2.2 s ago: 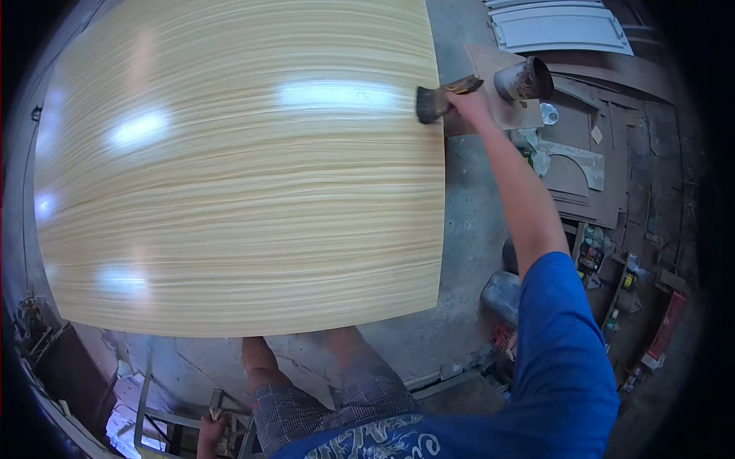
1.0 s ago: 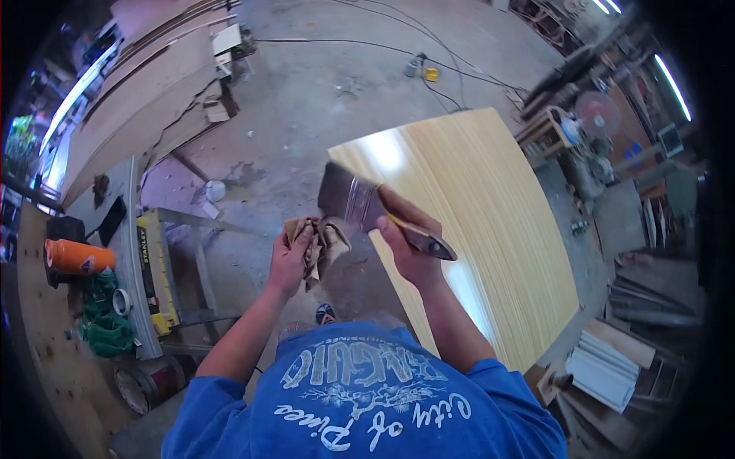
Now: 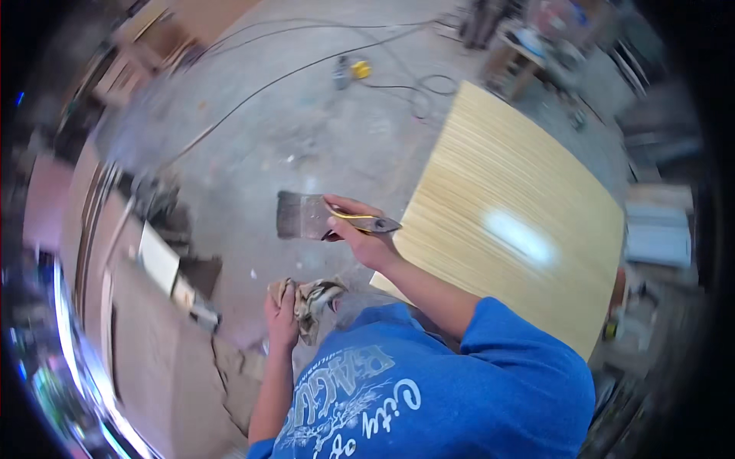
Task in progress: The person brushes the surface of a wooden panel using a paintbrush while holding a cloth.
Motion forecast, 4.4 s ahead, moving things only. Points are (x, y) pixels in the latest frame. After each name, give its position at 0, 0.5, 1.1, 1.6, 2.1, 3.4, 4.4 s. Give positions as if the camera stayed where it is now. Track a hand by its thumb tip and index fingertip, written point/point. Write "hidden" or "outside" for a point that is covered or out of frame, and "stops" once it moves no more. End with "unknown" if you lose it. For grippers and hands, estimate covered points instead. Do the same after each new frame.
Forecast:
wide paintbrush: (328, 219) (417, 206) (468, 82) (492, 55) (538, 47) (601, 240) (604, 278)
stained beige cloth: (308, 304) (300, 145) (362, 40) (437, 19) (533, 52) (603, 143) (605, 166)
left hand: (292, 288)/(293, 283) (290, 132)/(296, 129) (364, 30)/(368, 38) (442, 11)/(445, 19) (531, 49)/(530, 56) (603, 147)/(603, 147) (604, 169)/(603, 169)
right hand: (333, 219)/(327, 201) (409, 209)/(416, 211) (462, 80)/(466, 84) (487, 55)/(492, 58) (535, 47)/(537, 51) (602, 240)/(599, 244) (605, 277)/(602, 282)

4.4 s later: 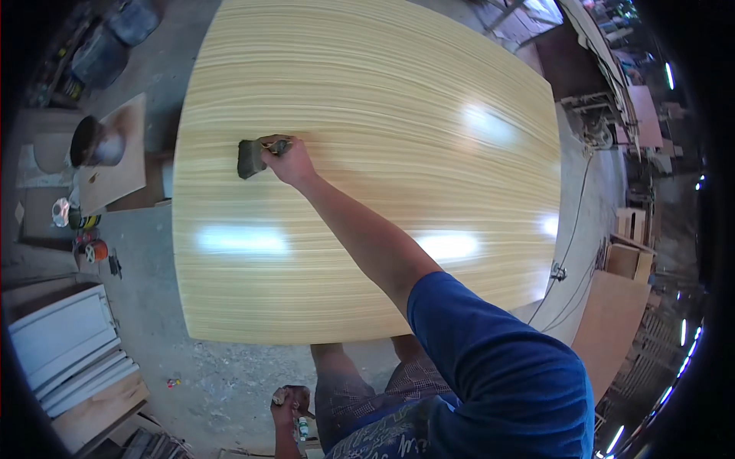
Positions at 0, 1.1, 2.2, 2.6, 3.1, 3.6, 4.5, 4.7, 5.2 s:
wide paintbrush: (262, 153) (516, 188) (557, 213) (530, 208) (399, 188) (208, 178) (208, 200) (275, 194) (418, 202)
stained beige cloth: (293, 399) (355, 388) (403, 386) (374, 399) (336, 407) (341, 404) (344, 395) (322, 377) (337, 384)
left hand: (292, 394)/(289, 392) (361, 383)/(347, 377) (409, 378)/(395, 379) (382, 393)/(370, 397) (338, 401)/(333, 400) (335, 400)/(336, 398) (340, 391)/(338, 389) (321, 374)/(316, 374) (340, 384)/(329, 381)
right hand: (264, 153)/(265, 143) (520, 188)/(517, 185) (559, 212)/(560, 211) (530, 204)/(531, 206) (392, 185)/(401, 185) (195, 174)/(207, 172) (209, 195)/(207, 185) (282, 189)/(278, 179) (428, 203)/(421, 193)

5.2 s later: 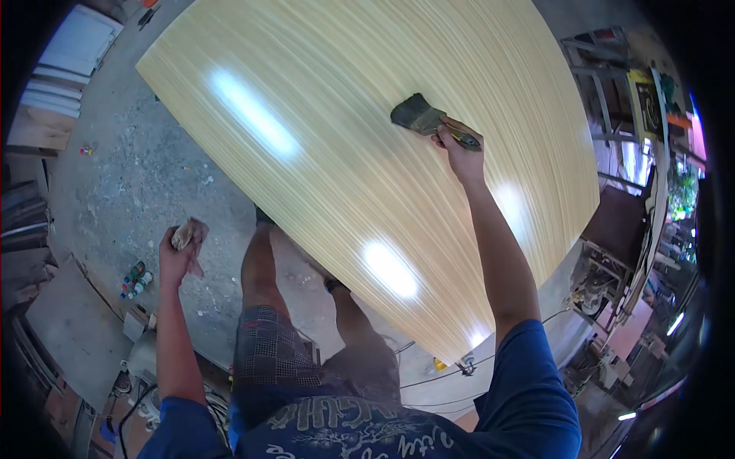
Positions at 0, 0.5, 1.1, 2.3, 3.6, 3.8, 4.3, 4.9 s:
wide paintbrush: (434, 122) (484, 227) (511, 303) (477, 269) outside outside outside (339, 93)
stained beige cloth: (191, 241) (225, 292) (280, 297) (236, 329) (232, 313) (233, 307) (215, 289) (246, 309)
left hand: (193, 243)/(187, 231) (232, 291)/(224, 283) (289, 299)/(280, 285) (242, 330)/(238, 323) (238, 312)/(238, 305) (241, 311)/(241, 304) (221, 287)/(218, 283) (251, 309)/(241, 302)
right hand: (443, 128)/(442, 119) (489, 235)/(490, 228) (513, 310)/(515, 303) (478, 265)/(480, 268) outside outside outside (352, 98)/(351, 88)

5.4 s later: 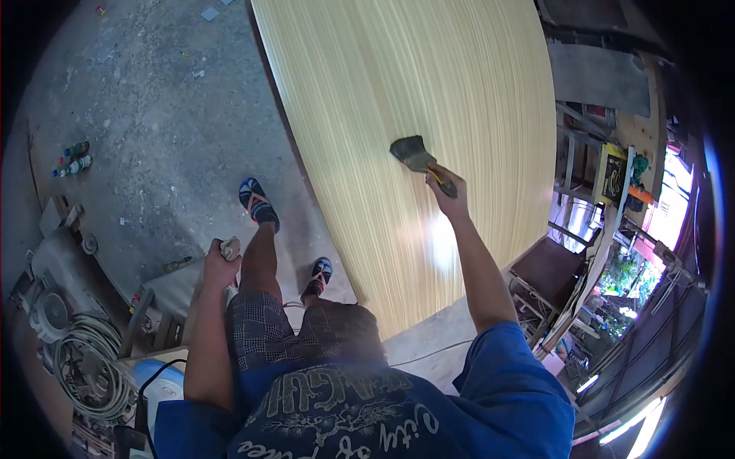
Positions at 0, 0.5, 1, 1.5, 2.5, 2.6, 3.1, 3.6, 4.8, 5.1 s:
wide paintbrush: (423, 163) (430, 267) (432, 317) (416, 322) (386, 88) (369, 50) outside outside (384, 168) (401, 241)
stained beige cloth: (231, 252) (243, 284) (262, 285) (243, 312) (153, 281) (146, 272) (108, 214) (100, 178) (179, 259) (186, 287)
left hand: (238, 256)/(227, 247) (252, 290)/(234, 277) (270, 290)/(256, 278) (252, 313)/(235, 298) (159, 275)/(154, 267) (149, 269)/(141, 263) (113, 204)/(113, 207) (101, 167)/(101, 179) (173, 249)/(169, 242) (181, 278)/(183, 272)
right hand: (431, 177)/(432, 165) (434, 280)/(436, 271) (433, 328)/(435, 321) (415, 322)/(419, 319) (390, 74)/(396, 81) (370, 35)/(379, 43) outside outside (392, 189)/(395, 168) (406, 260)/(409, 242)

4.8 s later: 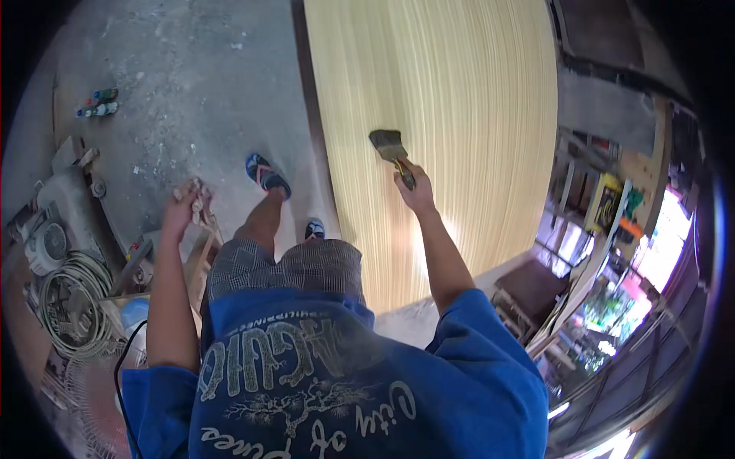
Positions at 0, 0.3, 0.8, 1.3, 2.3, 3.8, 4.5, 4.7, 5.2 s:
wide paintbrush: (394, 155) (398, 222) (396, 298) (391, 329) (380, 143) outside (361, 108) (372, 175) (375, 279)
stained beige cloth: (197, 202) (196, 230) (234, 261) (247, 271) (182, 196) (173, 106) (188, 183) (206, 207) (244, 259)
left hand: (196, 190)/(190, 185) (195, 220)/(196, 216) (225, 248)/(225, 242) (244, 258)/(240, 254) (187, 189)/(178, 190) (182, 94)/(174, 107) (192, 168)/(186, 173) (213, 194)/(205, 196) (251, 246)/(244, 247)
right hand: (398, 173)/(404, 157) (399, 240)/(405, 225) (397, 313)/(401, 301) (389, 330)/(394, 329) (382, 127)/(387, 134) outside (366, 124)/(372, 110) (375, 191)/(380, 177) (376, 295)/(380, 282)

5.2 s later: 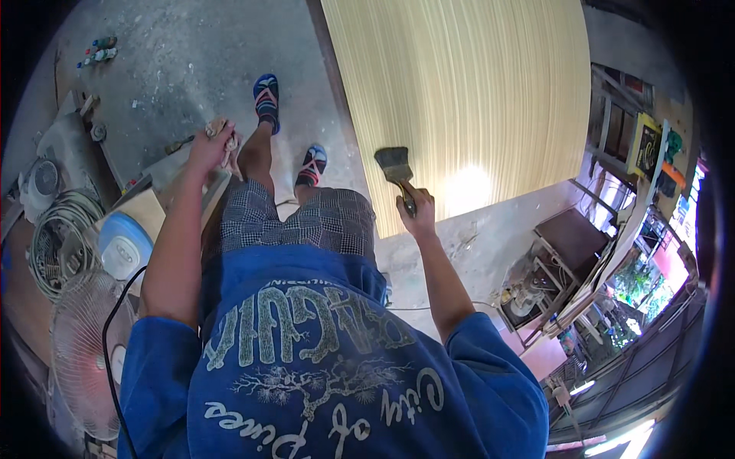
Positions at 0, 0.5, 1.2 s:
wide paintbrush: (399, 177) (404, 268) (378, 159)
stained beige cloth: (226, 145) (248, 163) (199, 134)
left hand: (234, 125)/(228, 133) (260, 143)/(249, 146) (201, 111)/(199, 120)
right hand: (401, 198)/(405, 181) (401, 273)/(405, 267) (375, 152)/(388, 154)

